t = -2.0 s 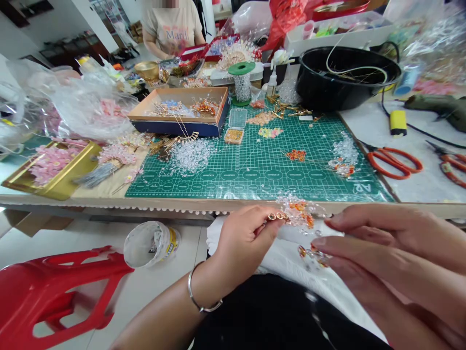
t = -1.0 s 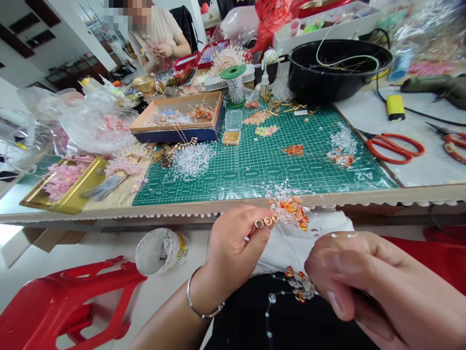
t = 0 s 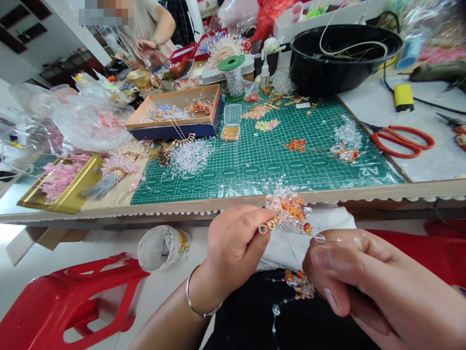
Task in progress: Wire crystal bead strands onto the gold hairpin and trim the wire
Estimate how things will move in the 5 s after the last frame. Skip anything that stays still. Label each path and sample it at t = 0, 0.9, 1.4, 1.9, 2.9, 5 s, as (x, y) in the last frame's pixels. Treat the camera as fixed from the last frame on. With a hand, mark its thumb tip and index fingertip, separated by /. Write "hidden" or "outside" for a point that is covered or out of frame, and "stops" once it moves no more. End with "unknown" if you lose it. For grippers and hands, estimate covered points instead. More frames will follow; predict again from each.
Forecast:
gold hairpin with orange and clear crystal beads: (287, 211) (287, 207) (282, 199) (280, 203) (306, 274) (320, 259)
left hand: (267, 226)/(278, 217) (278, 212)/(279, 209) (269, 214)/(276, 207) (271, 218)/(276, 207) (293, 267)/(295, 271) (308, 259)/(319, 270)
right hand: (307, 245)/(331, 312) (295, 223)/(296, 233) (300, 224)/(297, 236) (302, 219)/(299, 230) (310, 265)/(308, 274) (312, 226)/(323, 245)

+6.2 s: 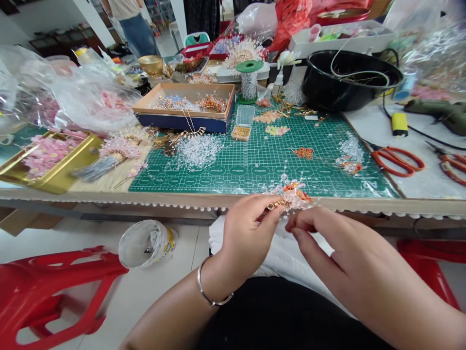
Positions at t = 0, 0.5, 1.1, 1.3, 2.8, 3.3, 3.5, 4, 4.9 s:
left hand: (283, 207)/(287, 207) (273, 212)/(287, 203) (280, 210)/(288, 205) (277, 213)/(289, 205) (281, 213)/(289, 215) (279, 212)/(288, 213) (280, 211)/(281, 217) (277, 212)/(284, 223) (278, 207)/(290, 204)
right hand: (296, 229)/(296, 236) (276, 220)/(281, 238) (289, 245)/(303, 272) (299, 252)/(294, 261) (327, 269)/(307, 262) (328, 282)/(312, 291) (313, 231)/(298, 237) (280, 240)/(280, 251) (294, 222)/(293, 243)

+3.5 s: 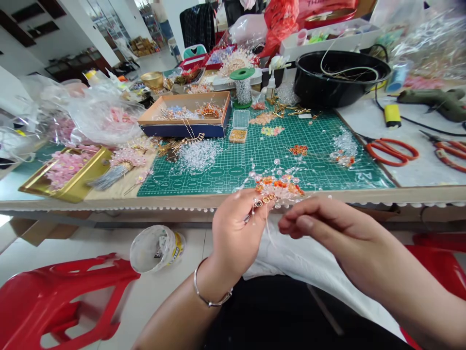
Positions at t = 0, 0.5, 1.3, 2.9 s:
gold hairpin with orange and clear crystal beads: (276, 191) (280, 190) (283, 188) (280, 171)
left hand: (270, 203)/(271, 208) (268, 204)/(274, 213) (269, 200)/(279, 197) (268, 179)/(276, 174)
right hand: (297, 217)/(286, 225) (270, 228)/(272, 238) (280, 210)/(282, 230) (272, 179)/(291, 183)

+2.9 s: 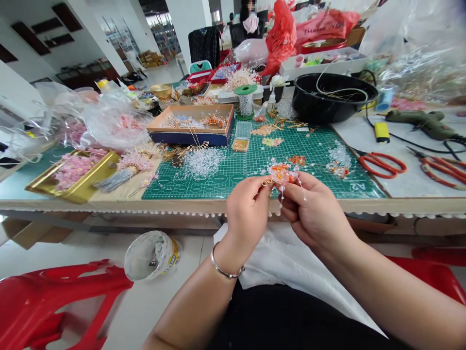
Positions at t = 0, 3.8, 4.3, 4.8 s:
gold hairpin with orange and clear crystal beads: (281, 178) (308, 226) (294, 259) (306, 210)
left hand: (270, 185)/(277, 180) (325, 321)/(377, 324) (296, 227)/(311, 216) (308, 245)/(312, 240)
right hand: (274, 184)/(291, 189) (314, 218)/(312, 233) (317, 259)/(329, 277) (319, 204)/(327, 223)

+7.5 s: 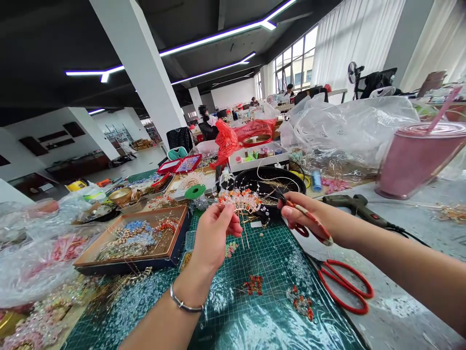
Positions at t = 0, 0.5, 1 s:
gold hairpin with orange and clear crystal beads: (240, 203) (241, 194) (242, 190)
red-handled cutting pliers: (302, 216) (304, 203) (310, 200)
left hand: (234, 205)/(234, 214) (235, 194)/(233, 201) (235, 189)/(233, 196)
right hand: (278, 209)/(285, 216) (284, 196)/(292, 207) (290, 195)/(297, 205)

